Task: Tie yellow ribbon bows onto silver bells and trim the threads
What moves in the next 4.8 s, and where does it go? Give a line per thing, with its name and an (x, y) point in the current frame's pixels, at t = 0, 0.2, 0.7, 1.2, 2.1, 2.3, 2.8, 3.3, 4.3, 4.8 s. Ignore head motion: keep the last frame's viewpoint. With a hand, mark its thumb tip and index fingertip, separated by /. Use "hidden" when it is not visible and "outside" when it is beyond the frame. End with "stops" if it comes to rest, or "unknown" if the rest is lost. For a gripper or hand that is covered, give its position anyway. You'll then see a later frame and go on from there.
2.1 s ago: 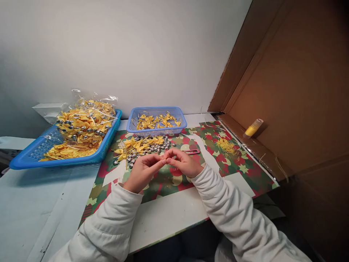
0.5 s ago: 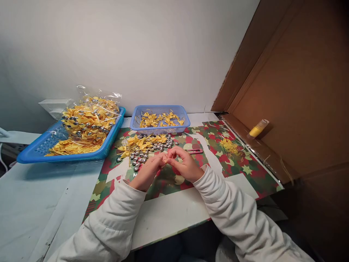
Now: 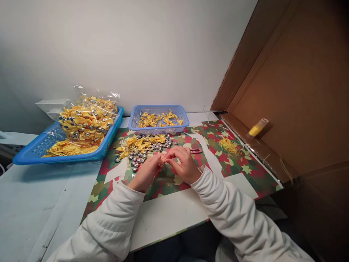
left hand: (165, 160)/(161, 165) (164, 160)/(161, 165) (164, 161)/(162, 165) (165, 158)/(160, 165) (165, 154)/(163, 162) (167, 156)/(166, 164) (166, 155)/(165, 161) (166, 157)/(167, 161) (170, 160)/(169, 169) (165, 154)/(161, 165)
right hand: (165, 157)/(167, 162) (165, 159)/(166, 162) (164, 161)/(167, 163) (166, 160)/(169, 163) (172, 154)/(171, 154) (166, 159)/(166, 157) (164, 164)/(165, 153) (169, 155)/(171, 154) (169, 159)/(169, 155) (163, 166)/(162, 154)

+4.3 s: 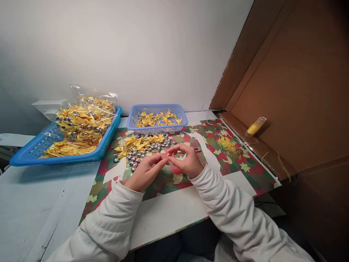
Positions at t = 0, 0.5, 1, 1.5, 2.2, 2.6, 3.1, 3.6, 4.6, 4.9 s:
pink thread snips: (196, 150) (196, 150) (196, 150) (196, 150) (196, 150) (196, 150) (196, 150) (196, 150) (196, 150) (188, 151)
silver bell with thread: (167, 158) (162, 157) (160, 155) (158, 154) (164, 157) (165, 160) (164, 162) (162, 162) (156, 155) (157, 154)
left hand: (169, 159)/(168, 168) (163, 153)/(160, 164) (163, 155)/(156, 166) (160, 156)/(155, 165) (165, 157)/(160, 168) (167, 160)/(160, 171) (166, 163)/(155, 172) (165, 162)/(154, 172) (158, 156)/(150, 166) (157, 152)/(159, 161)
right hand: (168, 158)/(167, 154) (162, 165)/(160, 153) (164, 160)/(164, 160) (169, 159)/(166, 162) (166, 163)/(163, 159) (170, 161)/(168, 165) (172, 163)/(173, 166) (174, 163)/(175, 165) (183, 144)/(182, 147) (185, 156)/(190, 152)

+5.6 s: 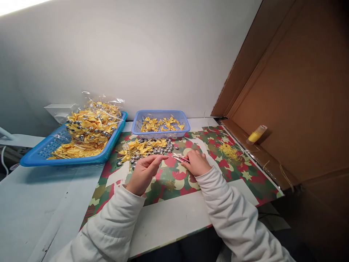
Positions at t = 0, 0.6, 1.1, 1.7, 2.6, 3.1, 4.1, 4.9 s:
pink thread snips: (182, 158) (176, 154) (176, 152) (177, 155) (180, 155) (185, 152) stops
silver bell with thread: (162, 157) (165, 158) (165, 158) (166, 159) (156, 161) hidden hidden hidden
left hand: (162, 157)/(168, 160) (167, 157)/(170, 161) (168, 159)/(171, 163) (168, 160)/(171, 163) (145, 146)/(146, 153) (174, 170)/(176, 178) (144, 152)/(139, 153) (169, 164)/(168, 164)
right hand: (182, 163)/(187, 162) (178, 151)/(177, 164) (179, 151)/(180, 162) (178, 152)/(180, 163) (178, 158)/(179, 155) (162, 167)/(157, 172) (186, 149)/(185, 150) (178, 162)/(177, 164)

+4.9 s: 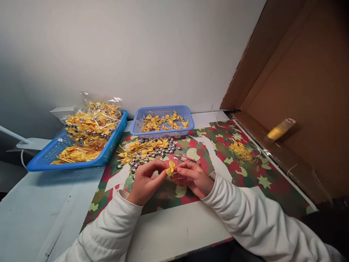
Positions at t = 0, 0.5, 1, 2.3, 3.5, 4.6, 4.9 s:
left hand: (168, 170)/(167, 170) (173, 176)/(169, 169) (170, 171)/(168, 165) (172, 177)/(171, 165) (173, 178)/(172, 165) (175, 179)/(174, 167) (175, 179)/(175, 167)
right hand: (177, 169)/(178, 169) (174, 175)/(173, 175) (178, 177)/(174, 179) (183, 177)/(176, 181) (183, 178)/(177, 183) stops

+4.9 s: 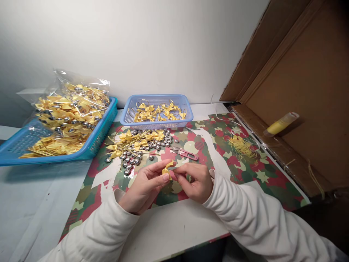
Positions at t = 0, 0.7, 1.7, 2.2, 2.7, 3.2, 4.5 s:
left hand: (172, 175)/(171, 162) (168, 171)/(170, 162) (167, 172)/(168, 160) (170, 174)/(171, 163) (172, 176)/(173, 166) (176, 172)/(175, 165) (175, 174)/(179, 168)
right hand: (179, 173)/(173, 180) (179, 173)/(173, 179) (179, 173)/(174, 180) (180, 175)/(175, 182) (179, 170)/(173, 177) (175, 166)/(170, 171) (173, 172)/(173, 172)

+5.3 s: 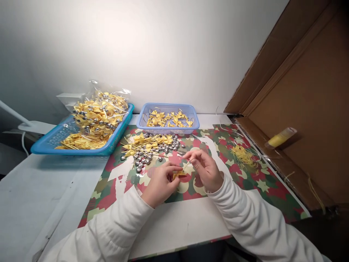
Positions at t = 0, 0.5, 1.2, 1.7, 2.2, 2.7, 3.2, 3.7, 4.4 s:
yellow ribbon bow: (178, 174) (176, 174) (176, 174) (179, 171) (179, 171) (180, 175) (180, 175) (180, 176) (179, 166)
silver bell: (160, 159) (167, 161) (175, 164) (175, 165) (177, 162) (179, 164) (179, 167) (181, 168) (183, 170)
left hand: (179, 177)/(185, 171) (162, 159)/(162, 159) (172, 160)/(172, 158) (175, 165)/(175, 165) (178, 164)/(178, 162) (179, 166)/(182, 161) (178, 167)/(179, 168) (180, 176)/(178, 176) (180, 169)/(177, 164)
right hand: (192, 159)/(190, 163) (179, 167)/(179, 169) (179, 168)/(179, 171) (183, 165)/(183, 168) (182, 167)/(183, 170) (180, 170)/(180, 172) (179, 170)/(177, 170) (179, 167)/(174, 166) (181, 165)/(180, 165)

